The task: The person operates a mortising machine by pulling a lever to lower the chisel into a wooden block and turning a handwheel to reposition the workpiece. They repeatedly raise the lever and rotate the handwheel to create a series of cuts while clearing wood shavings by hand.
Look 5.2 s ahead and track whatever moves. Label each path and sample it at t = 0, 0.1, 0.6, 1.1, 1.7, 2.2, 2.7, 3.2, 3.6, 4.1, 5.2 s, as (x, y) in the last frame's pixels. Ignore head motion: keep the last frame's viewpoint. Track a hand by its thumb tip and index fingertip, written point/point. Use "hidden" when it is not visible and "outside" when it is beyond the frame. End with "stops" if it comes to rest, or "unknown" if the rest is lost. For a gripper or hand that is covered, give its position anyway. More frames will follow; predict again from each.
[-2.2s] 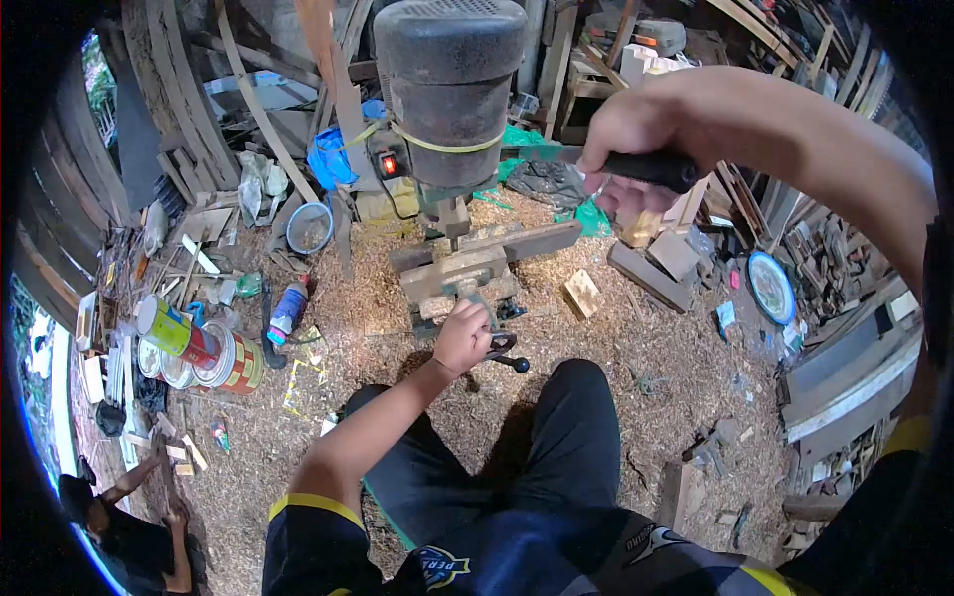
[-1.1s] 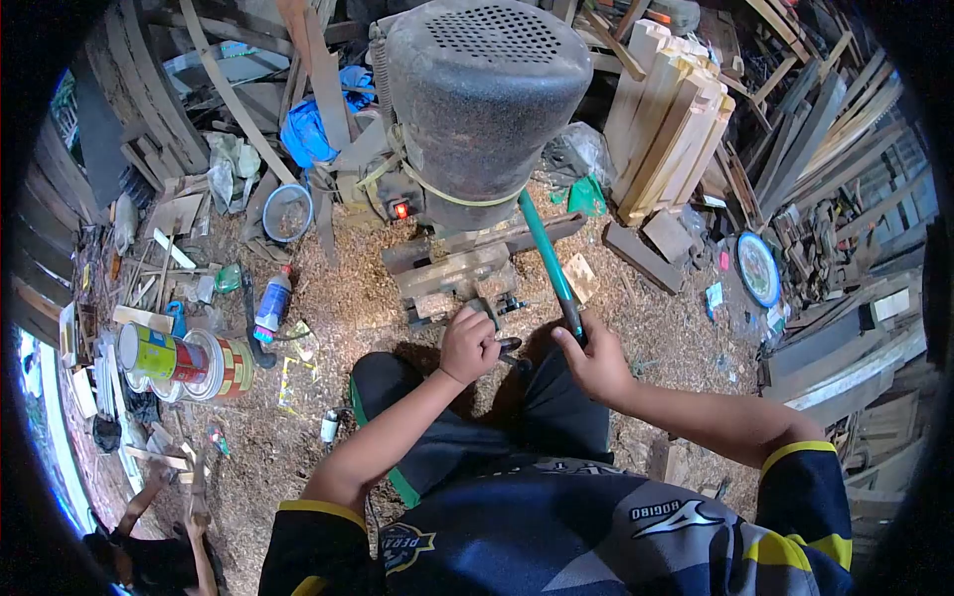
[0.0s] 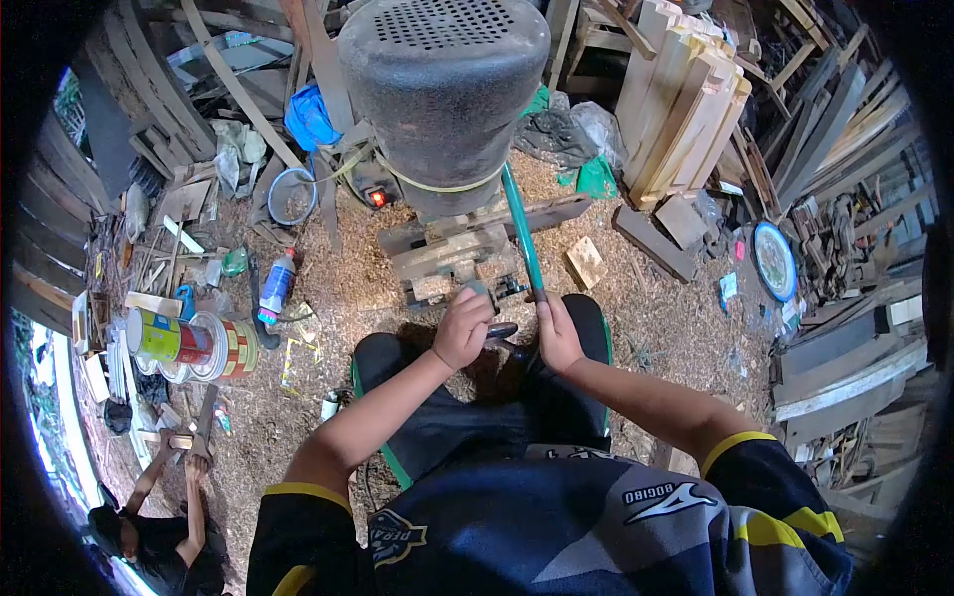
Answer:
long green lever with black grip: (523, 235) (523, 235) (512, 236) (504, 225) (506, 229) (511, 232) (517, 237) (560, 267) (635, 198) (601, 18) (601, 18)
short metal lever with black ball knob: (510, 347) (510, 347) (510, 347) (510, 347) (510, 347) (510, 347) (510, 347) (510, 347) (510, 347) (510, 347) (521, 331)
right hand: (541, 303)/(535, 297) (538, 304)/(532, 294) (515, 296)/(525, 274) (506, 288)/(524, 263) (507, 290)/(521, 270) (514, 302)/(525, 280) (525, 328)/(534, 312) (589, 360)/(585, 304) (787, 120)/(741, 77) (679, 99)/(626, 64) (542, 303)/(535, 319)

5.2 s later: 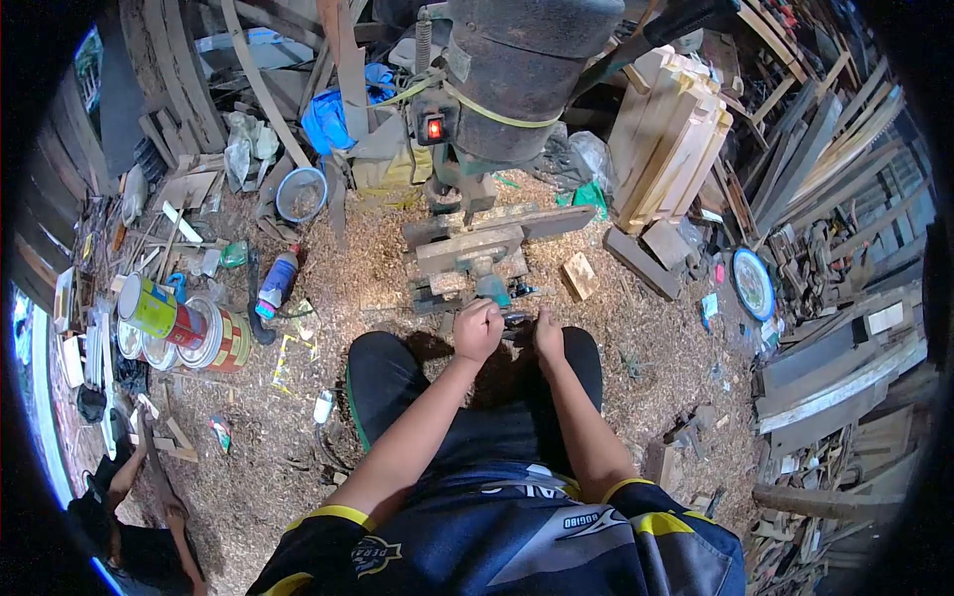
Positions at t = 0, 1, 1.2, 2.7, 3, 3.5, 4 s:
long green lever with black grip: (634, 48) (623, 71) (617, 84) (640, 240) (622, 247) (665, 153) (612, 65)
right hand: (544, 306)/(535, 324) outside outside (710, 305)/(670, 322) (657, 320)/(634, 338) (793, 114)/(734, 108) (626, 172)/(608, 167)

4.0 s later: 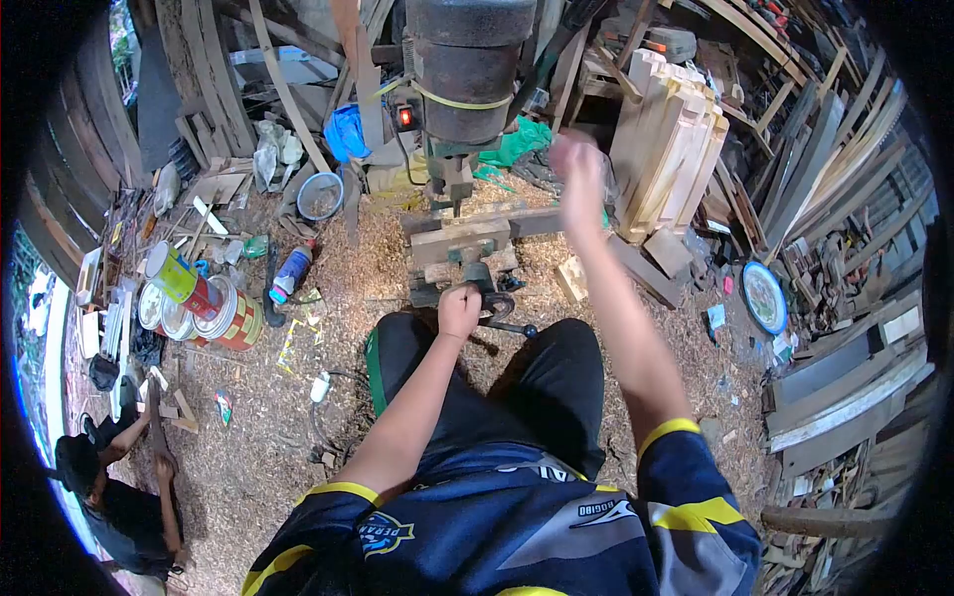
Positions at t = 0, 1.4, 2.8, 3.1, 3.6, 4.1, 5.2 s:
long green lever with black grip: (549, 54) (549, 54) (525, 195) (526, 194) (528, 211) stops
right hand: (574, 146)/(563, 147) (594, 92)/(586, 101) (544, 234)/(560, 265) (548, 237)/(554, 272) (542, 260)/(546, 284) (537, 271)/(540, 290) (536, 260)/(547, 272)

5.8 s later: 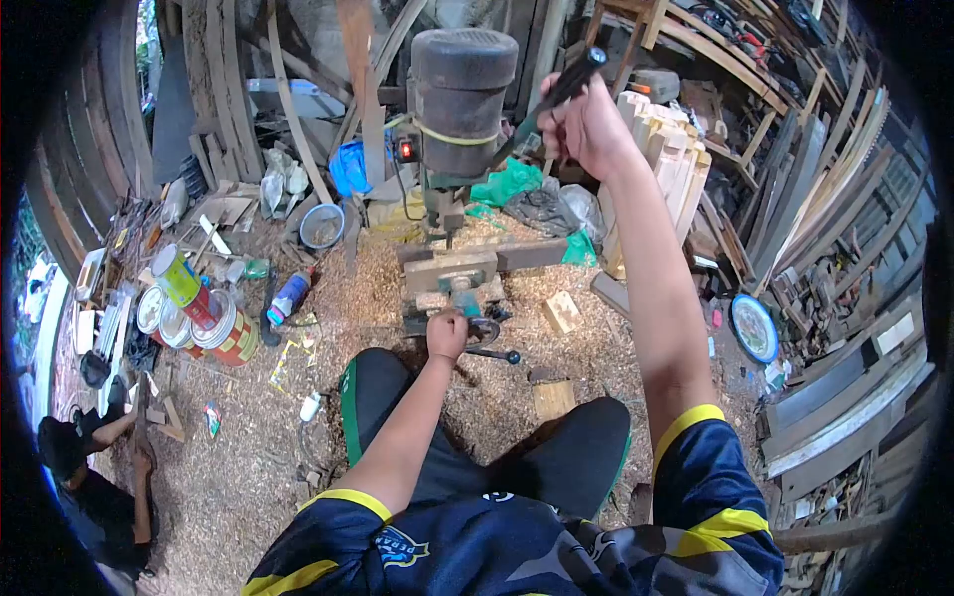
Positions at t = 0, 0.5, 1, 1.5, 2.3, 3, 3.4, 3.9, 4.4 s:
long green lever with black grip: (537, 116) (527, 118) (527, 118) (527, 118) (527, 118) (527, 118) (527, 118) (527, 118) (533, 174)
right hand: (588, 64)/(540, 91) (507, 309)/(509, 318) (509, 331)/(512, 345) (508, 338)/(511, 351) (507, 334)/(510, 347) (504, 336)/(506, 348) (503, 341)/(507, 354) (587, 159)/(573, 164) (619, 151)/(579, 176)

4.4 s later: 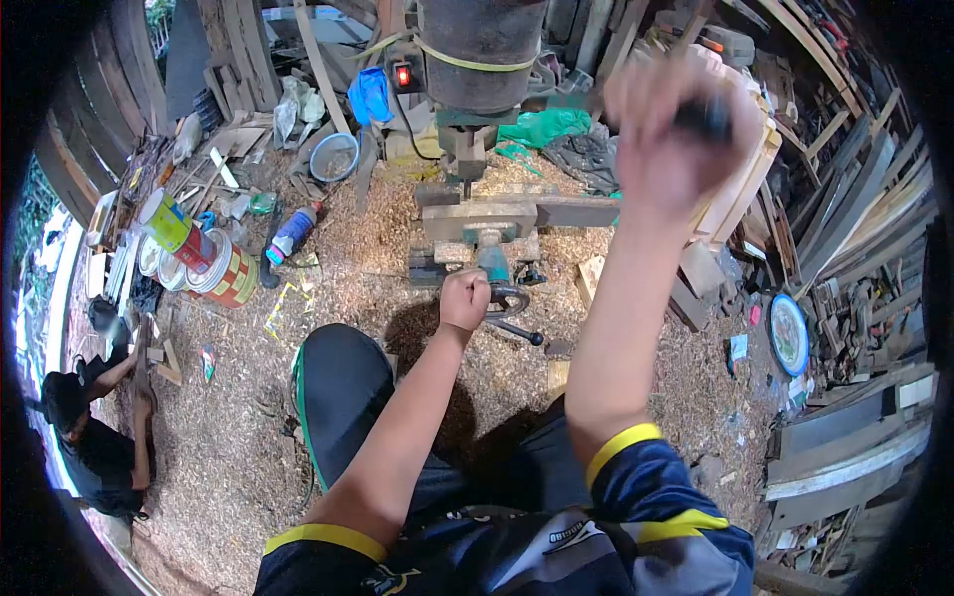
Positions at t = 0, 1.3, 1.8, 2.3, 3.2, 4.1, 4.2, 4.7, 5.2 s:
long green lever with black grip: (584, 101) (514, 194) (509, 182) (526, 185) (531, 193) (556, 215) (574, 201) (606, 61) (590, 233)
right hand: (735, 96)/(664, 120) (704, 315)/(642, 292) (640, 299)/(637, 330) (631, 324)/(621, 348) (619, 371)/(593, 355) (628, 312)/(605, 323) (666, 255)/(632, 292) outside (609, 368)/(585, 346)

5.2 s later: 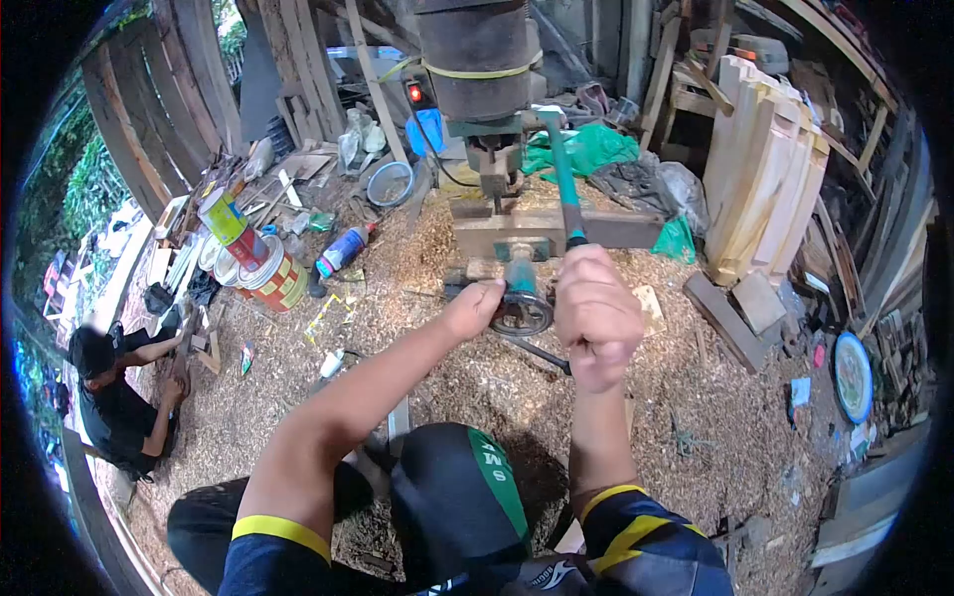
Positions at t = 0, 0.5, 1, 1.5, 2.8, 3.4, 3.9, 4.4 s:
long green lever with black grip: (566, 186) (518, 168) (538, 155) (561, 183) (583, 258) (577, 251) (583, 240) (530, 67)
metal handwheel: (520, 314) (521, 311) (511, 302) (511, 301) (508, 295) stops
right hand: (581, 334)/(574, 327) (637, 247)/(545, 316) (535, 242)/(553, 247) (545, 255)/(562, 270) (583, 284)/(572, 296) (575, 279)/(557, 313) (582, 280)/(568, 323) (539, 49)/(573, 67)

